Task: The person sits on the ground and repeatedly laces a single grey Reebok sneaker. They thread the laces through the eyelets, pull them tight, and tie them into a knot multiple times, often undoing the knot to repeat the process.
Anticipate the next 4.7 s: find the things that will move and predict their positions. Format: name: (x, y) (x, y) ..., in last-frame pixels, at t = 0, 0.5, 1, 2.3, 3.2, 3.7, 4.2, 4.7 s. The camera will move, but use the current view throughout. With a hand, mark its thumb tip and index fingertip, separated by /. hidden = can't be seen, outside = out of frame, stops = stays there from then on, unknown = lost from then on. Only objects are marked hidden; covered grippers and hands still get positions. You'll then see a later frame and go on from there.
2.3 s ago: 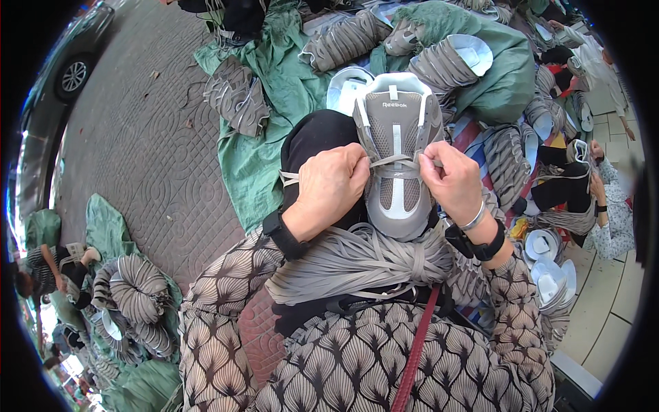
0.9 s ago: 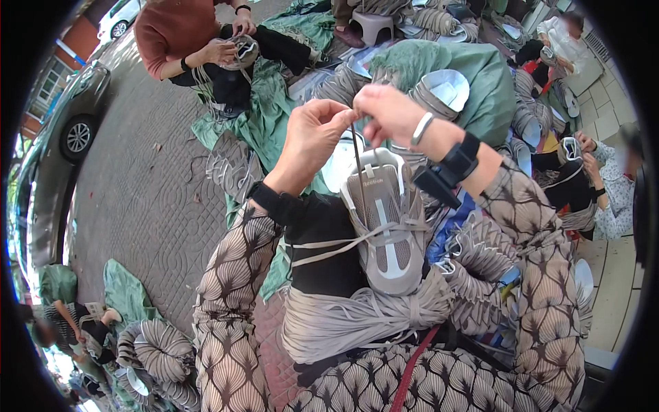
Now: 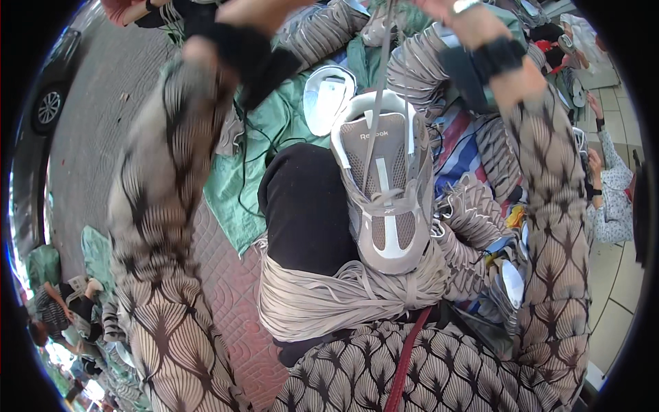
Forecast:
grey Reebok sneaker upper: (384, 183) (386, 185) (389, 185) (395, 179) (387, 185) (391, 193) (395, 204) (384, 185)
flat grey shoelace: (379, 194) (386, 197) (387, 197) (401, 122) (387, 197) (391, 200) (396, 206) (384, 185)
left hand: outside (360, 203)/(360, 196) (358, 202)/(365, 189) (397, 198)/(396, 191) (361, 201)/(360, 186) (334, 45)/(360, 94) (210, 54)/(241, 37) (110, 234)/(115, 227)
right hand: outside outside outside outside outside outside (578, 85)/(582, 103) (592, 189)/(591, 194)

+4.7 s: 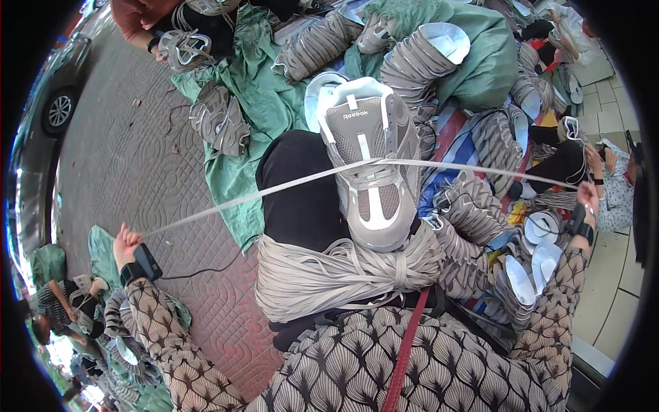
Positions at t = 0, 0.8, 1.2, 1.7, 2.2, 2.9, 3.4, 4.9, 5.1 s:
left hand: (118, 225)/(124, 218) (327, 186)/(321, 189) (329, 146)/(313, 131) (303, 191)/(299, 178) (328, 174)/(323, 167) (337, 173)/(337, 155) (350, 167)/(334, 167) (344, 117)/(341, 108) (350, 169)/(348, 166)
right hand: (591, 175)/(590, 180) (420, 154)/(413, 159) (408, 161)/(410, 168) (402, 158)/(413, 155) (400, 154)/(409, 153) (408, 154)/(412, 142) (394, 162)/(403, 155) outside/(359, 10) outside/(361, 10)

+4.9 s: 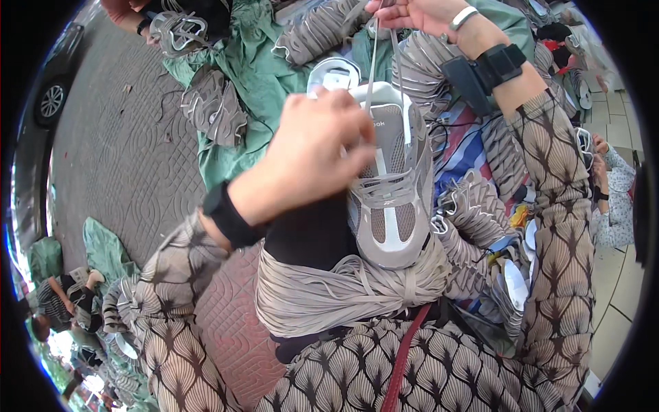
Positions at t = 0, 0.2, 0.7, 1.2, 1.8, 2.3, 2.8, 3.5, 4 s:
flat grey shoelace: (385, 182) (389, 183) (384, 181) (379, 97) (376, 121) (383, 175) (385, 178) (384, 167) (382, 168)
left hand: (362, 125)/(358, 115) (364, 184)/(361, 180) (353, 188)/(354, 171) (393, 188)/(388, 176) (393, 210)/(418, 205) (393, 89)/(393, 107) (401, 26)/(419, 56) (77, 201)/(81, 183) (216, 163)/(216, 145)
right hand: outside outside outside outside/(391, 2) outside/(391, 15) outside (385, 78)/(376, 95) (596, 151)/(596, 149) (495, 143)/(484, 149)

